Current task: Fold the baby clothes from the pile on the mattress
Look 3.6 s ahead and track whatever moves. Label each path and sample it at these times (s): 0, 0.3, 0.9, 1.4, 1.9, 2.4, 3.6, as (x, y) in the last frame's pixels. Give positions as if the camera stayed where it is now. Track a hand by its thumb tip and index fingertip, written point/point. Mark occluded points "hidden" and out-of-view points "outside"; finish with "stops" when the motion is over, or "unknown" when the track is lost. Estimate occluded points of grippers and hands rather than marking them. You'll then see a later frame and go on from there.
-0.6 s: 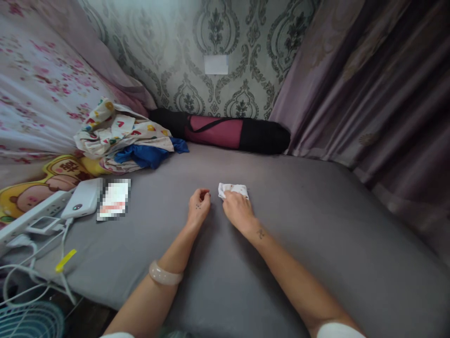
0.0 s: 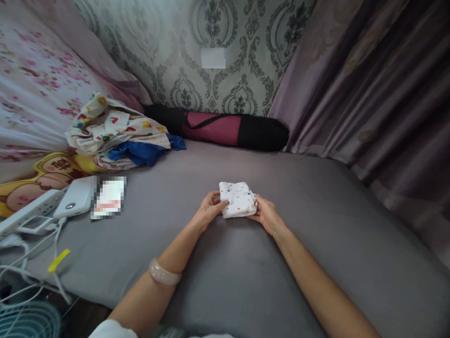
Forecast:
folded white garment with small dark print: (238, 200) (244, 204) (244, 205) (247, 203) (246, 203) (242, 206) (248, 203)
left hand: (230, 200)/(224, 195) (235, 206)/(229, 195) (220, 198)/(222, 194) (212, 196)/(216, 192) (217, 198)/(219, 195) (232, 207)/(230, 204) (228, 200)/(229, 193)
right hand: (253, 197)/(248, 199) (253, 208)/(257, 204) (232, 202)/(235, 190) (224, 208)/(224, 194) (223, 209)/(223, 195) (255, 201)/(257, 203) (263, 202)/(260, 199)

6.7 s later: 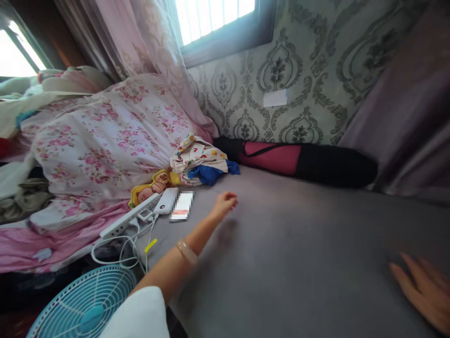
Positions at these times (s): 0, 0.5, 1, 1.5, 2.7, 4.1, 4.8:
white baby shirt with colorful letters: (197, 153) (201, 152) (215, 154) (235, 156) (300, 232) (327, 304) (328, 318)
left hand: (234, 200)/(236, 199) (191, 166)/(185, 165) unknown

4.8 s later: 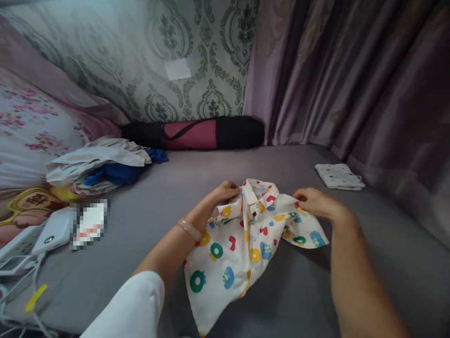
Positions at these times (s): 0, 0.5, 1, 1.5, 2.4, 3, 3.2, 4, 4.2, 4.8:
white baby shirt with colorful letters: (243, 239) (241, 238) (241, 249) (243, 253) (191, 190) (197, 137) (202, 98) (211, 156) (212, 152) (229, 185)
left hand: (243, 191)/(239, 193) (239, 186)/(238, 183) (243, 219)/(255, 223) (252, 223)/(253, 225) (125, 111)/(132, 113) (103, 35)/(118, 43) (69, 10)/(89, 25) (142, 89)/(151, 83) (131, 79)/(142, 87) (157, 73)/(161, 83)
right hand: (294, 206)/(292, 206) (287, 200)/(288, 204) (290, 198)/(286, 198) (281, 202)/(282, 201) (234, 114)/(236, 116) outside (266, 36)/(248, 64) (265, 50)/(270, 70) (270, 78)/(269, 96) (265, 80)/(267, 92)

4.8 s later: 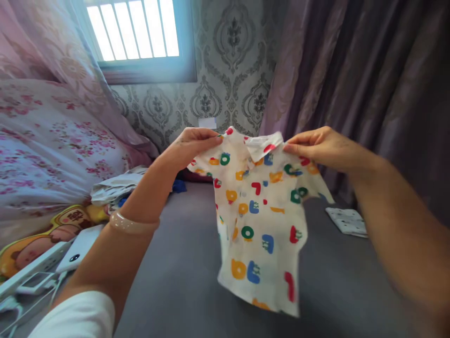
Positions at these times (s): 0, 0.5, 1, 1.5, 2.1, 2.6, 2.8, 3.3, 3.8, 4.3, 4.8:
white baby shirt with colorful letters: (259, 218) (250, 198) (248, 181) (254, 192) (253, 178) (248, 212) (247, 225) (240, 263) (240, 268) (239, 259) (238, 259)
left hand: (220, 141)/(217, 144) (221, 141)/(218, 143) (220, 138)/(219, 140) (221, 141)/(220, 144) (212, 130)/(215, 133) (183, 120)/(184, 117) (193, 130)/(194, 128) (218, 199)/(218, 200) (220, 206)/(219, 206) (221, 203)/(220, 203) (213, 203)/(206, 206)
right hand: (286, 152)/(285, 155) (290, 148)/(288, 152) (283, 139)/(282, 142) (282, 141)/(281, 146) (298, 127)/(293, 129) (351, 130)/(330, 122) (316, 135)/(307, 132) (266, 202)/(264, 202) (261, 209)/(261, 211) (259, 206)/(258, 207) (264, 207)/(268, 209)

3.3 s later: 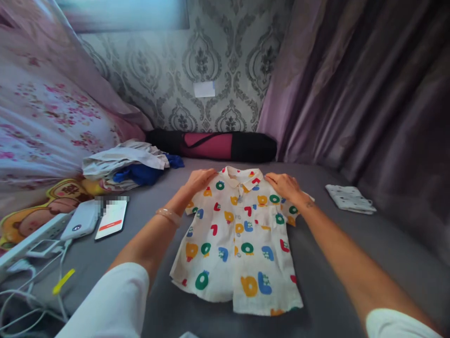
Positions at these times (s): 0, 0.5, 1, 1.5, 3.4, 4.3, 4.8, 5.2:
white baby shirt with colorful letters: (238, 235) (238, 238) (237, 231) (236, 230) (238, 229) (235, 225) (238, 223) (238, 223)
left hand: (217, 175)/(217, 176) (219, 182)/(218, 182) (220, 179)/(219, 180) (212, 180)/(205, 182) (227, 179)/(228, 178) (211, 185)/(211, 180) (197, 225)/(187, 234) (198, 226)/(190, 233)
right hand: (267, 179)/(265, 179) (262, 185)/(261, 188) (260, 183)/(258, 184) (264, 184)/(268, 185) (253, 180)/(251, 177) (272, 185)/(268, 181) (280, 237)/(290, 249) (280, 240)/(288, 247)

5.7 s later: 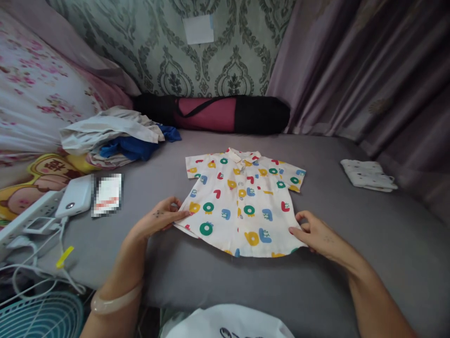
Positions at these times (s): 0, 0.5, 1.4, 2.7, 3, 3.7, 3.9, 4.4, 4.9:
left hand: (192, 211)/(183, 210) (214, 253)/(218, 236) (225, 216)/(227, 214) (226, 187)/(219, 174) (226, 177)/(222, 170) (238, 163)/(233, 156) (239, 166)/(235, 158) (229, 159)/(222, 154) (206, 160)/(199, 156)
right hand: (288, 229)/(295, 224) (270, 255)/(265, 244) (267, 222)/(261, 224) (261, 195)/(265, 180) (259, 185)/(260, 176) (242, 164)/(249, 157) (242, 165)/(248, 159) (253, 161)/(260, 154) (271, 168)/(279, 163)

